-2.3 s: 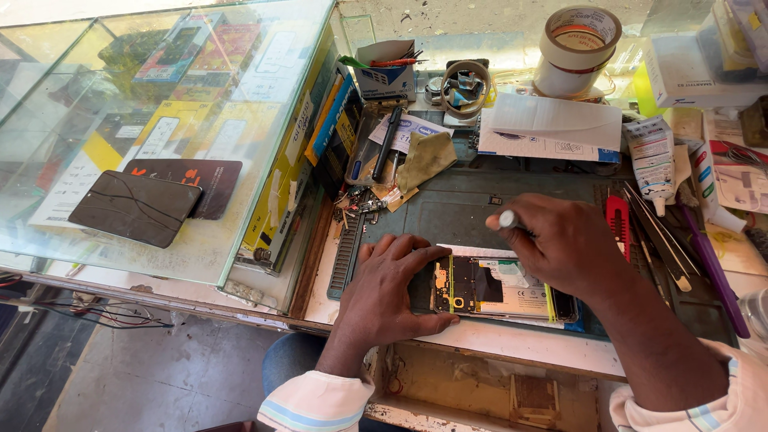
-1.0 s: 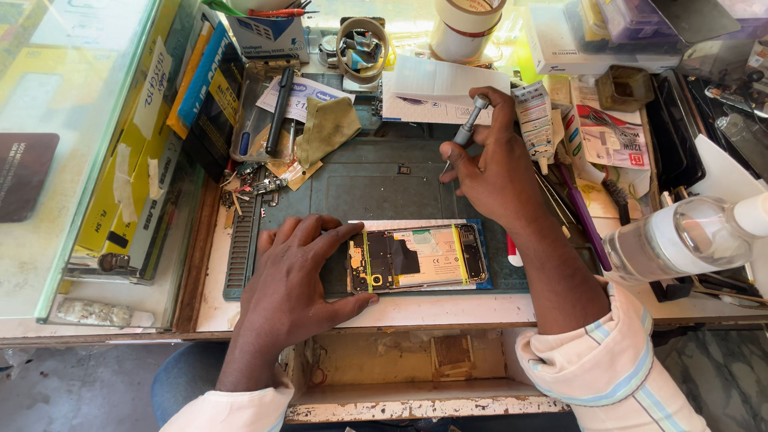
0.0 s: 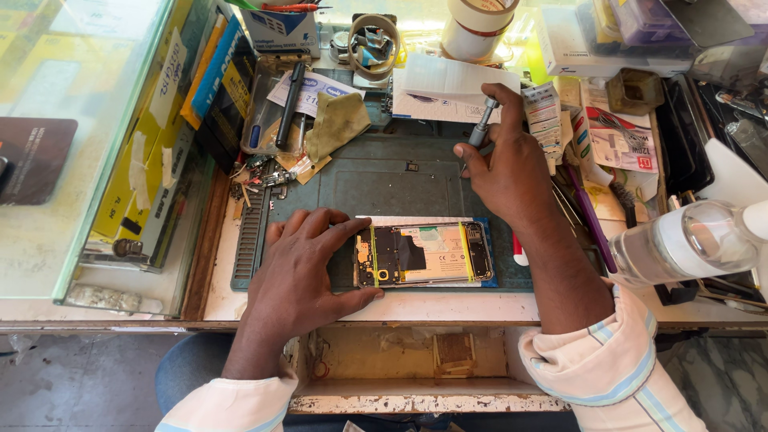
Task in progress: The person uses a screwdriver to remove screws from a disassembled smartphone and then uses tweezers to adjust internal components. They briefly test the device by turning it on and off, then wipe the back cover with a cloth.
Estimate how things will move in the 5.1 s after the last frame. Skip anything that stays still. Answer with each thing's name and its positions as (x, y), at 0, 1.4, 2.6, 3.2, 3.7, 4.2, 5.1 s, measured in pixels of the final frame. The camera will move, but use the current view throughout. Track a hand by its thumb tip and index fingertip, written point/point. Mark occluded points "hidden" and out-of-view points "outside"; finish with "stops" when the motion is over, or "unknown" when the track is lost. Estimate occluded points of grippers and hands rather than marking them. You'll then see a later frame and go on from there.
grey precision screwdriver: (479, 132) (389, 199) (385, 203) (380, 205) (379, 204) (371, 210) (381, 203)
left hand: (373, 303)/(365, 219) (370, 311)/(349, 227) stops
right hand: (459, 150)/(493, 85) (378, 221)/(388, 170) (375, 227)/(384, 172) (373, 228)/(368, 176) (372, 228)/(368, 178) (372, 229)/(357, 186) (371, 220)/(358, 161)

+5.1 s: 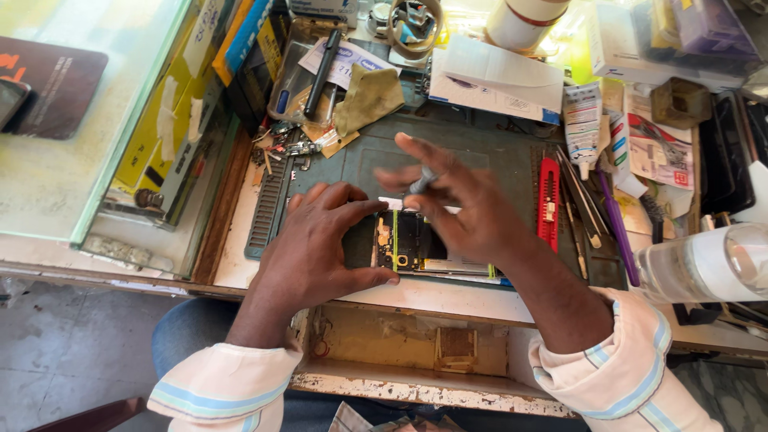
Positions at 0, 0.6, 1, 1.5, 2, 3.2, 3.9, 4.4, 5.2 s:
grey precision screwdriver: (420, 184) (433, 177) (425, 181) (423, 193) (429, 180) (484, 137) (514, 117) (512, 122) (437, 179)
left hand: (393, 287)/(380, 204) (395, 287)/(383, 203) (395, 286)/(384, 203) (394, 289)/(384, 204) (392, 287)/(385, 204) (392, 283)/(389, 202) (393, 278)/(385, 206) (393, 281)/(384, 203) (394, 258)/(374, 212)
right hand: (407, 200)/(403, 136) (408, 196)/(407, 142) (415, 201)/(405, 143) (412, 209)/(400, 162) (412, 208)/(412, 145) (463, 150)/(512, 86) (493, 127)/(524, 72) (490, 133)/(514, 83) (428, 193)/(448, 153)

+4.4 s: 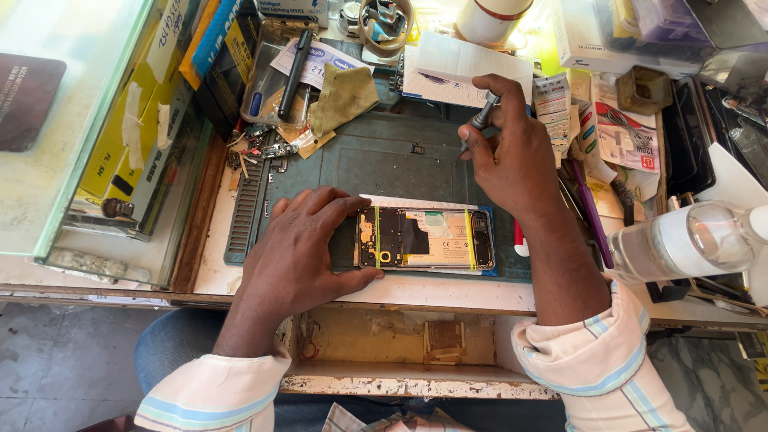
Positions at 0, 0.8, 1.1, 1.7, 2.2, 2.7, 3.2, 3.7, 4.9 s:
grey precision screwdriver: (481, 118) (410, 176) (397, 187) (393, 188) (396, 186) (421, 187) (411, 218) (403, 226) (400, 223)
left hand: (374, 279)/(361, 203) (372, 256)/(351, 212) (352, 228)/(343, 217) (347, 223)/(348, 212) (362, 248)/(356, 209) (367, 283)/(357, 204) stops
right hand: (461, 129)/(481, 80) (402, 191)/(419, 150) (390, 205)/(409, 173) (386, 204)/(396, 166) (388, 203)/(397, 152) (408, 200)/(413, 146) (398, 232)/(393, 197) (391, 242)/(384, 212) (399, 244)/(377, 194)

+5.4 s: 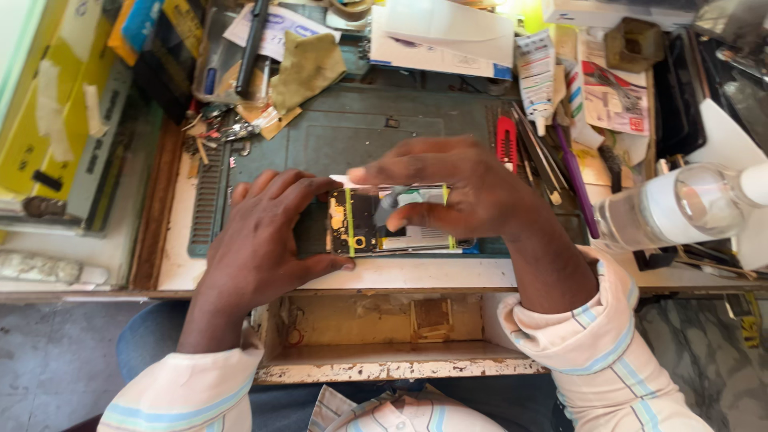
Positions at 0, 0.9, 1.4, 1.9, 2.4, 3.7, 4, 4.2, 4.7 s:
grey precision screwdriver: (386, 209) (388, 199) (523, 74) (536, 65) (523, 67) (505, 77) (501, 77) (496, 80) (488, 84)
right hand: (389, 228)/(362, 177) (378, 229)/(350, 175) (492, 77)/outside (493, 67)/(601, 2) (485, 72)/(580, 5) (466, 82)/(548, 13) (462, 86)/(538, 19) (460, 85)/(538, 20) (456, 88)/(523, 20)

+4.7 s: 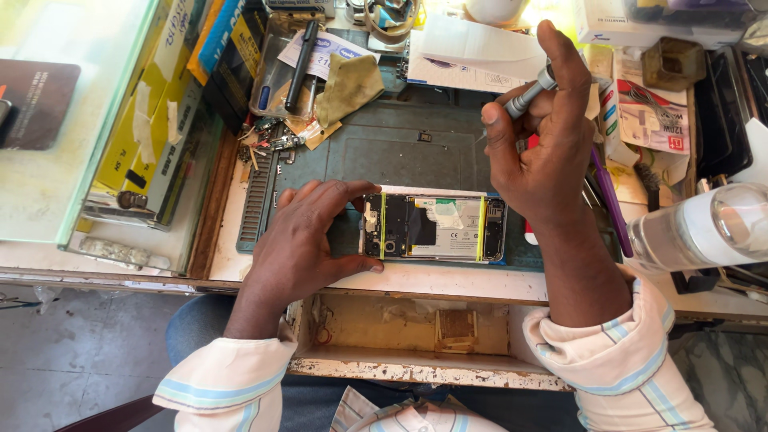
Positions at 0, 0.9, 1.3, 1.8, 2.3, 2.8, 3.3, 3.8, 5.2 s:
grey precision screwdriver: (521, 102) (503, 110) (499, 114) (497, 117) (483, 132) (496, 132) (510, 141) stops
right hand: (490, 106)/(556, 44) (472, 118)/(534, 53) (466, 123)/(532, 54) (461, 128)/(520, 63) (499, 152)/(469, 123) (494, 144)/(496, 117) (580, 175)/(573, 157) (575, 194)/(594, 142) (491, 243)/(512, 231)

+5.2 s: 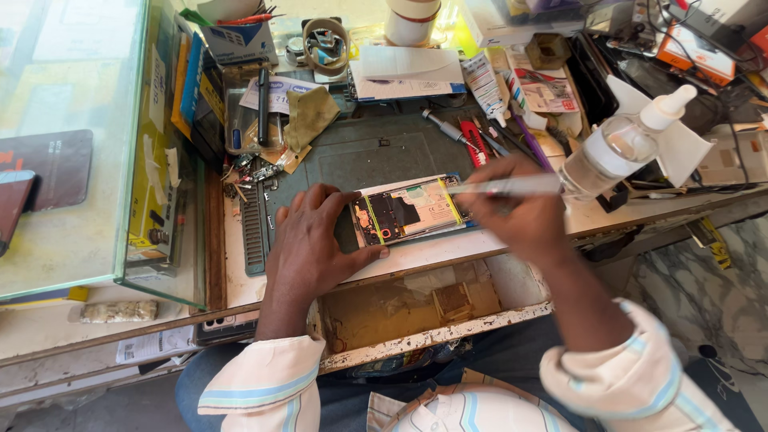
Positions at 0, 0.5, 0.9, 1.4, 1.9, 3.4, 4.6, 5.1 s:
silver metal tweezers: (504, 187) (410, 251) (403, 253) (405, 251) (419, 225) (421, 206) (405, 255) (411, 246)
right hand: (463, 197)/(475, 183) (391, 248)/(390, 233) (385, 253)/(384, 238) (385, 251)/(386, 237) (392, 228)/(396, 218) (393, 219)/(393, 210) (383, 256)/(385, 242) (388, 244)/(389, 233)

